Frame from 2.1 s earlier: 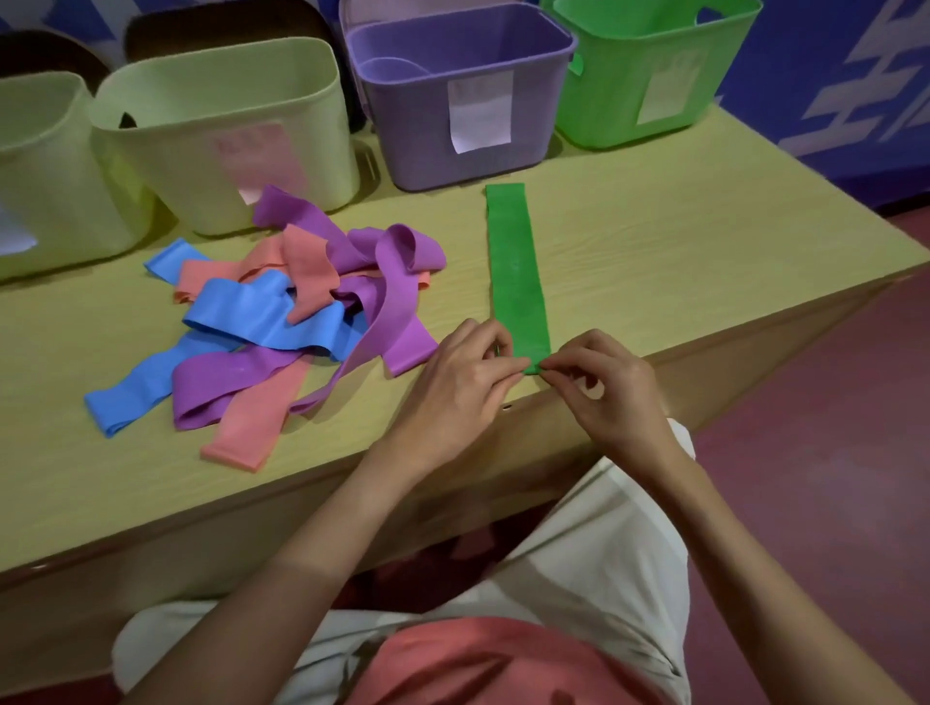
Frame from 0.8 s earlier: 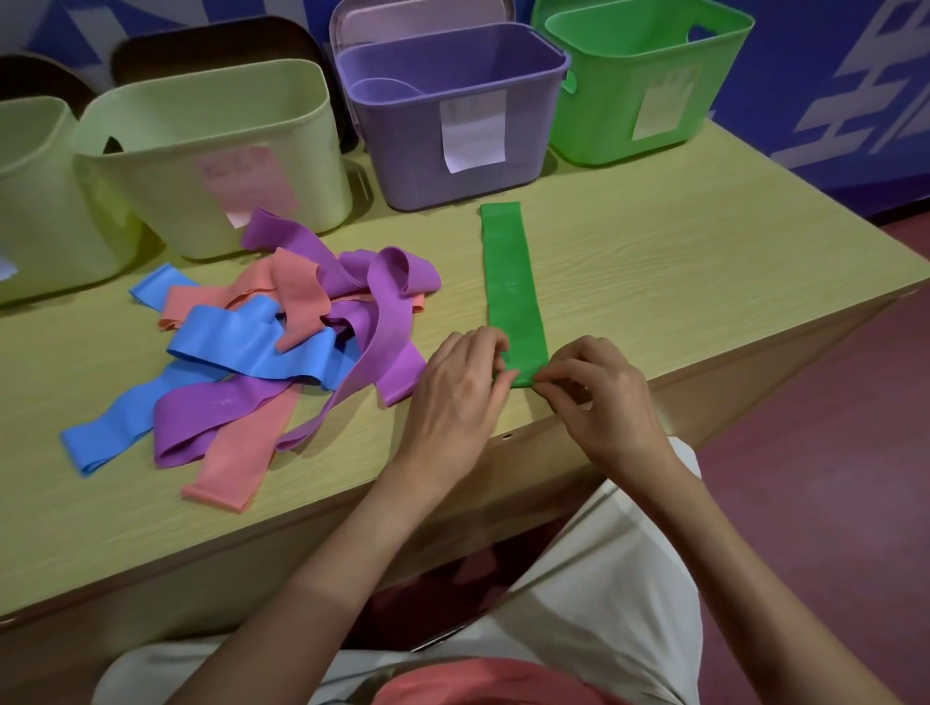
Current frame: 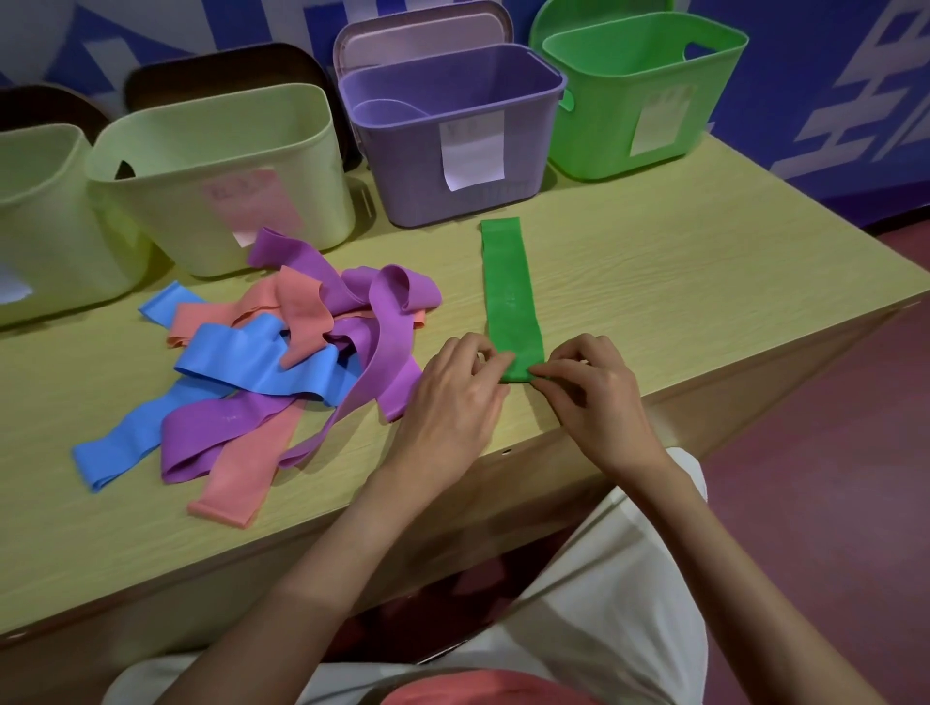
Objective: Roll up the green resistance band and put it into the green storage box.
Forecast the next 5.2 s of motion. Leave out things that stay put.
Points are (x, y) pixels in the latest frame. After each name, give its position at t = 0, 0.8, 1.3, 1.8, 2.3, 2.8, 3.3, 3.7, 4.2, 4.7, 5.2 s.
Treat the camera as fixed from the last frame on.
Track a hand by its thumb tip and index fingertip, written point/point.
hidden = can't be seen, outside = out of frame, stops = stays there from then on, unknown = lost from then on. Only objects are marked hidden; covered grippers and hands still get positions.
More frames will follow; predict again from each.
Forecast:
green resistance band: (510, 301) (493, 335) (462, 354) (447, 356) (438, 359) (440, 368) (442, 376) (443, 378) (428, 363) (439, 354) (443, 367)
left hand: (501, 387)/(504, 358) (459, 359)/(474, 351) (431, 360)/(435, 344) (413, 343)/(440, 348) (395, 347)/(413, 358) (396, 337)/(411, 331) (397, 340)/(416, 359) (407, 342)/(423, 367) (387, 342)/(411, 342) (402, 345)/(405, 323) (392, 330)/(413, 378)
right hand: (541, 379)/(539, 366) (490, 375)/(496, 344) (461, 362)/(455, 331) (450, 341)/(446, 326) (424, 344)/(419, 298) (423, 335)/(430, 327) (425, 345)/(433, 297) (438, 337)/(439, 318) (427, 345)/(421, 312) (427, 331)/(437, 313) (437, 343)/(430, 318)

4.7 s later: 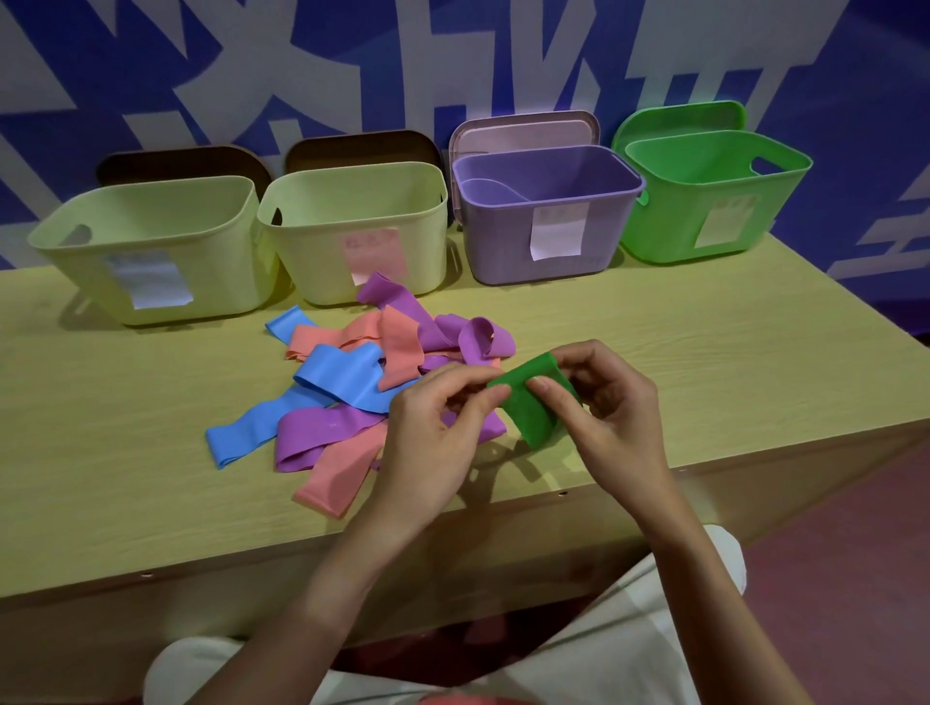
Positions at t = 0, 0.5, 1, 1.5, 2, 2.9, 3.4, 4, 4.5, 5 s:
green resistance band: (533, 398) (537, 408) (539, 418) (540, 431) (526, 427) (526, 436) (531, 431) (541, 432) (531, 438) (537, 438)
left hand: (503, 386)/(507, 369) (499, 373)/(516, 413) (507, 391)/(509, 380) (498, 391)/(516, 425) (491, 392)/(503, 415) (487, 400)/(497, 437) (491, 403)/(510, 398) (504, 396)/(521, 410) (497, 389)/(501, 438) (502, 405)/(515, 401)
right hand: (528, 378)/(539, 366) (533, 389)/(534, 369) (536, 394)/(533, 372) (534, 397)/(533, 377) (522, 403)/(515, 370) (520, 409)/(512, 380) (520, 403)/(524, 391) (532, 401)/(535, 400) (525, 413)/(528, 395) (523, 410)/(538, 405)

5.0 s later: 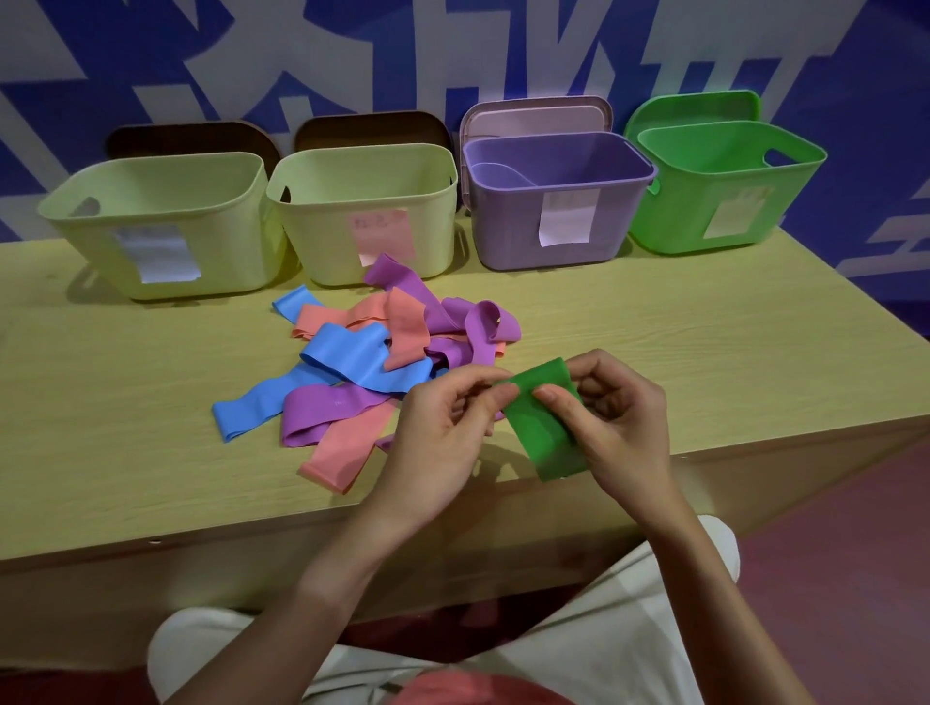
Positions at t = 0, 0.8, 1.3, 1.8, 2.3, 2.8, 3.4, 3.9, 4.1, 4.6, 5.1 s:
green resistance band: (542, 417) (534, 417) (524, 411) (518, 403) (525, 401) (522, 388) (533, 397) (523, 378) (526, 385) (531, 379) (535, 383)
left hand: (509, 384)/(521, 380) (505, 384)/(514, 382) (487, 358)/(487, 416) (483, 358)/(499, 383) (483, 353)/(493, 413) (485, 360)/(503, 401) (508, 381)/(511, 411) (488, 347)/(490, 404) (491, 359)/(500, 422) (511, 383)/(508, 415) (510, 359)/(506, 421)
right hand: (530, 389)/(545, 384) (523, 391)/(535, 380) (524, 389)/(531, 373) (521, 389)/(532, 346) (523, 376)/(528, 360) (520, 376)/(520, 340) (523, 383)/(523, 371) (523, 386)/(524, 339) (530, 387)/(526, 356) (534, 390)/(528, 360) (543, 388)/(533, 348)

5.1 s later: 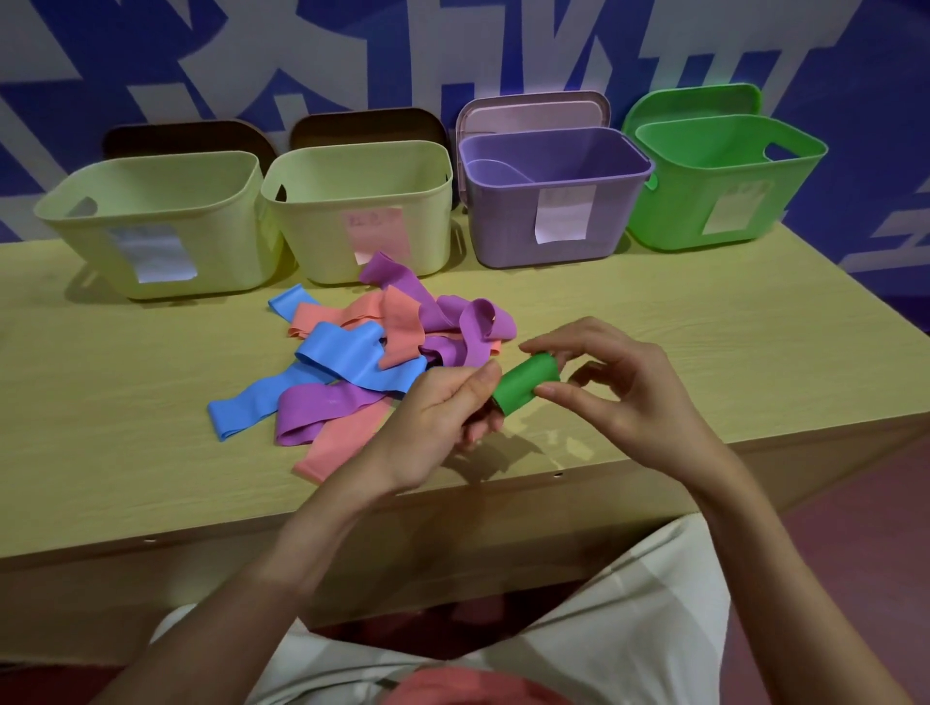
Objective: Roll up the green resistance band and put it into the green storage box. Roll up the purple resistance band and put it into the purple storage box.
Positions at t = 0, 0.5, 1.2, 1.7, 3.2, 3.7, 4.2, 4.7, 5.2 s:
green resistance band: (525, 382) (561, 343) (642, 249) (697, 147) hidden hidden hidden hidden hidden
left hand: (499, 357)/(496, 420) (545, 327)/(546, 381) (658, 261)/(641, 239) (699, 157)/(681, 146) (696, 193)/(682, 205) (706, 110)/(695, 119) (561, 161)/(563, 150) (406, 368)/(401, 358) (407, 475)/(401, 413)
right hand: (533, 387)/(523, 346) (580, 341)/(570, 324) (660, 223)/(665, 237) (769, 143)/(761, 150) (773, 155)/(792, 143) (777, 115)/(797, 103) (667, 164)/(684, 124) (517, 350)/(510, 307) (489, 333)/(503, 292)

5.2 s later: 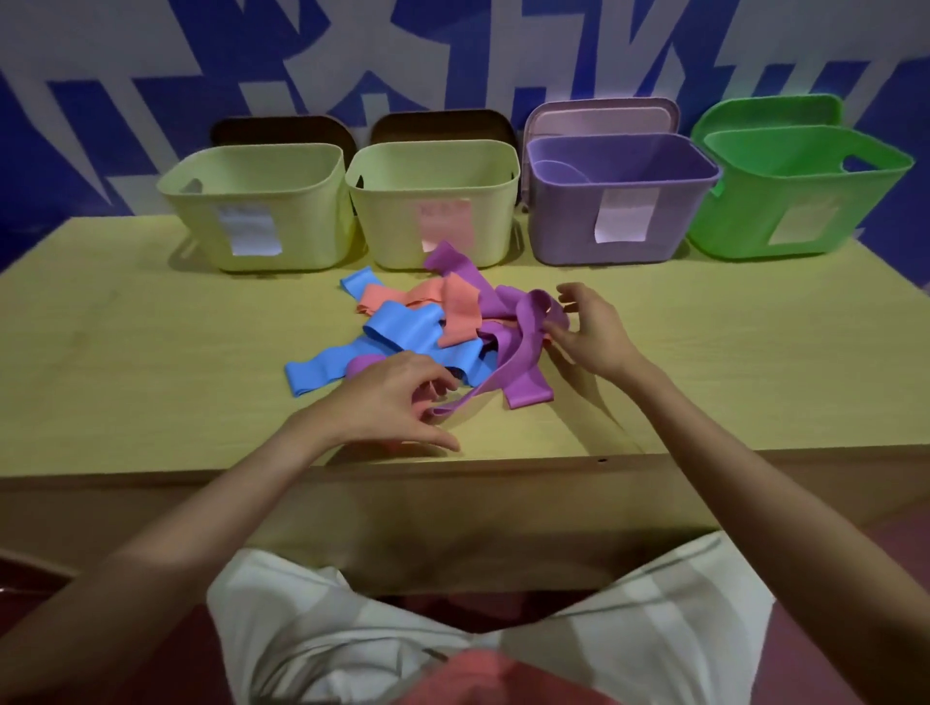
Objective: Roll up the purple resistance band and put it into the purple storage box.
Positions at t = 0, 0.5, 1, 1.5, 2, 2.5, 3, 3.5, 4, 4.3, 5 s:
purple resistance band: (523, 353) (498, 353) (526, 333) (580, 321) (595, 317) (604, 328) (605, 346) stops
left hand: (460, 441)/(457, 387) (427, 365)/(425, 364) (409, 307)/(410, 301) (537, 209)/(537, 214) (592, 228)/(594, 223) (589, 323)/(597, 318) (607, 436)/(601, 413) (609, 434)/(610, 428) (605, 432)/(602, 431) (608, 433)/(602, 428) (599, 439)/(597, 416)
right hand: (543, 323)/(559, 286) (563, 303)/(568, 311) (641, 313)/(632, 313) (686, 342)/(662, 337) (663, 365)/(637, 374) (640, 401)/(633, 393) (634, 428)/(625, 416) (641, 434)/(631, 421) (647, 430)/(644, 422) (642, 436)/(638, 426) (638, 419)/(637, 417)

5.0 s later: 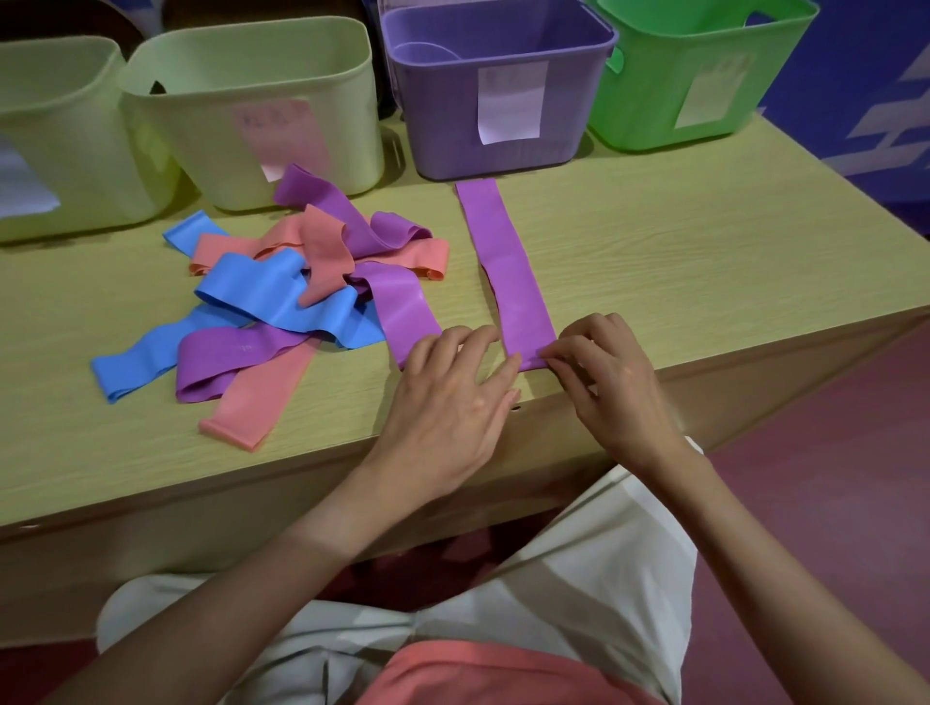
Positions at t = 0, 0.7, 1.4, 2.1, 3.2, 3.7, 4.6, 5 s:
purple resistance band: (507, 273) (506, 270) (505, 263) (505, 277) (496, 286) (494, 301) (460, 327) (452, 329)
left hand: (508, 386)/(505, 357) (513, 374)/(501, 347) (504, 356)/(496, 360) (503, 337)/(511, 335) (477, 340)/(486, 338) (460, 324)/(474, 317) (412, 298)/(440, 327) (425, 308)/(434, 296)
right hand: (552, 352)/(551, 350) (546, 352)/(540, 341) (548, 342)/(546, 339) (528, 361)/(530, 345) (511, 354)/(516, 330) (494, 335)/(512, 338) (457, 307)/(446, 268) (443, 305)/(450, 290)

